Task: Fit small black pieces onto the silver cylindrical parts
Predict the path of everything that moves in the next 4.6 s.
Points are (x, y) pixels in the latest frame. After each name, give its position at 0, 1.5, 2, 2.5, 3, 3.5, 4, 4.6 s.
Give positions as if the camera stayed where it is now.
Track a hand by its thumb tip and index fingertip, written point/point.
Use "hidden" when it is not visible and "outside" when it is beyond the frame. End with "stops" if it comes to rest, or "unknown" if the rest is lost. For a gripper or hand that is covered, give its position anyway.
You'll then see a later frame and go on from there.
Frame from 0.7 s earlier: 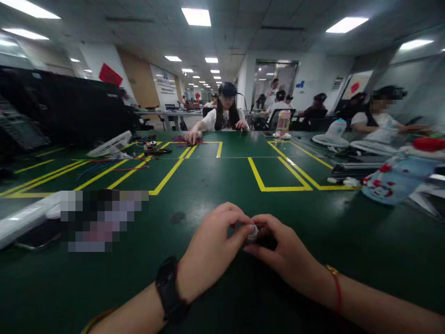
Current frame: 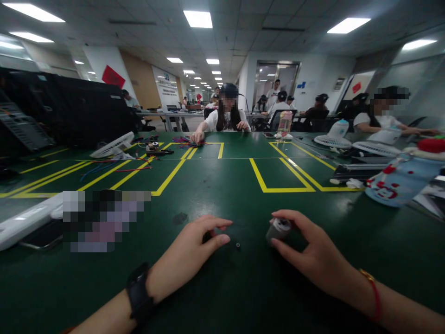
silver cylindrical part: (277, 231) (351, 226) (351, 226) (303, 234) (249, 243) (249, 246) (255, 244) (256, 246)
left hand: (227, 237)/(234, 225) (205, 232)/(210, 231) (205, 233)/(210, 232) (206, 232)/(211, 231) (210, 229)/(213, 228) (251, 238)/(258, 238) (255, 239)/(261, 243) (235, 253)/(242, 249)
right hand: (277, 240)/(275, 214) (356, 210)/(358, 213) unknown

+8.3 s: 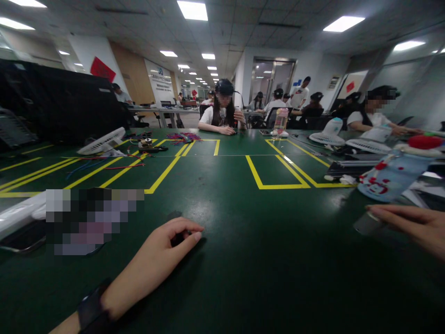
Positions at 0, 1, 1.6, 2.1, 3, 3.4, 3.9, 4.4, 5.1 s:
silver cylindrical part: (368, 224) (257, 232) (258, 235) (355, 216) (370, 224) (370, 224) (370, 224) (330, 216) (252, 235)
left hand: (202, 234)/(205, 231) (233, 229)/(237, 220) (245, 245)/(249, 244) (194, 228)/(198, 222) (191, 232)/(195, 227) (190, 234)/(193, 230) (191, 236)/(194, 231) (197, 230)/(199, 229) (250, 218)/(255, 224)
right hand: (380, 207)/(382, 208) (258, 247)/(260, 200) (259, 253)/(251, 219) (348, 222)/(352, 204) (349, 204)/(344, 201) (377, 209)/(377, 209) (381, 211)/(383, 213) (334, 222)/(328, 199) (253, 255)/(249, 218)

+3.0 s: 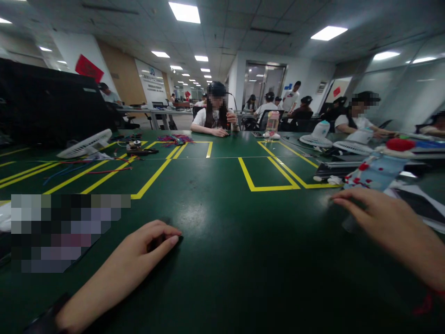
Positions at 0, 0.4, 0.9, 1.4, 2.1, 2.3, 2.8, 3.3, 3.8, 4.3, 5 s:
silver cylindrical part: (350, 224) (350, 224) (350, 224) (317, 216) (241, 238) (246, 238) (318, 216) (335, 219) (335, 219) (335, 219) (249, 236)
left hand: (180, 238)/(184, 233) (178, 240)/(182, 236) (179, 242)/(183, 237) (186, 236)/(189, 234) (239, 222)/(243, 228) (229, 235)/(233, 238) (195, 232)/(200, 230) (193, 232)/(197, 233) (194, 235)/(200, 236) (195, 236)/(199, 236) (193, 236)/(196, 237)
right hand: (334, 204)/(330, 201) (360, 208)/(360, 207) (363, 210)/(366, 211) (320, 222)/(315, 200) (242, 259)/(239, 221) (248, 256)/(240, 224) (313, 223)/(314, 203) (248, 255)/(238, 234) (343, 203)/(348, 204) (342, 209)/(346, 208) (256, 244)/(243, 217)

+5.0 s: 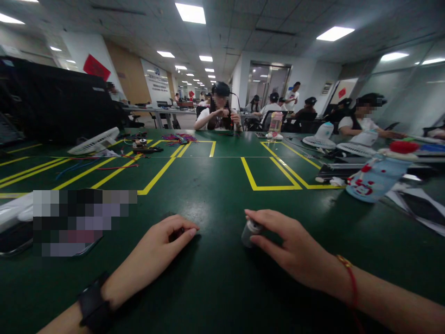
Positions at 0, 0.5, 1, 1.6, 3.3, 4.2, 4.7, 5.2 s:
silver cylindrical part: (251, 232) (241, 234) (248, 234) (338, 220) (338, 220) (240, 238) (242, 233) (289, 220)
left hand: (197, 231)/(200, 232) (240, 226)/(247, 231) (229, 242)/(235, 232) (199, 227)/(203, 223) (201, 232)/(204, 229) (203, 232)/(207, 231) (233, 222)/(237, 227) (206, 225)/(213, 214)
right hand: (258, 240)/(246, 214) (240, 251)/(239, 220) (248, 249)/(242, 218) (316, 224)/(325, 194) (348, 214)/(345, 198) (250, 246)/(237, 231) (244, 249)/(242, 218) (283, 228)/(287, 207)

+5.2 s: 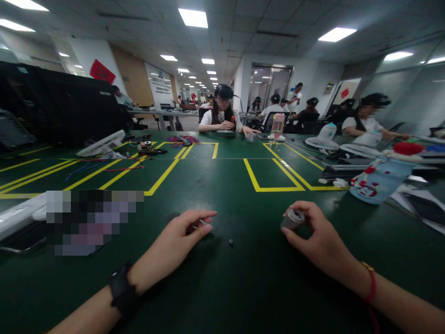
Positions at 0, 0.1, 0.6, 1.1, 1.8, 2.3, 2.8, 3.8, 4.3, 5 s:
silver cylindrical part: (292, 221) (319, 221) (346, 224) (346, 224) (346, 224) (348, 224) (244, 234) (251, 234) (333, 228) (335, 228)
left hand: (211, 226)/(217, 215) (196, 220)/(201, 211) (197, 222)/(200, 216) (197, 224)/(201, 219) (198, 225)/(201, 221) (198, 226)/(202, 221) (199, 227)/(203, 224) (231, 240)/(234, 241) (194, 225)/(198, 221) (198, 226)/(201, 226)
right hand: (286, 229)/(290, 209) (310, 225)/(318, 207) (282, 239)/(274, 216) (337, 204)/(342, 205) (358, 215)/(362, 216) (354, 228)/(355, 218) (243, 246)/(241, 226) (249, 250)/(243, 221) (328, 232)/(329, 213) (287, 218)/(285, 216)

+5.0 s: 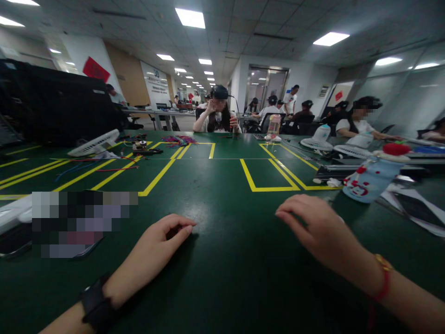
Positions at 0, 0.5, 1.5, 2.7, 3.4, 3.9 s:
silver cylindrical part: (328, 227) (330, 227) (267, 231) (271, 223) (326, 224) hidden
left hand: (193, 226)/(197, 226) (194, 227)/(198, 227) (196, 229)/(199, 230) (225, 235)/(229, 218) (191, 221)/(192, 215) (191, 225)/(192, 218)
right hand: (282, 217)/(280, 215) (339, 214)/(335, 213) (274, 237)/(261, 212) (273, 235)/(268, 209) (303, 230)/(303, 206) (301, 209)/(300, 207)

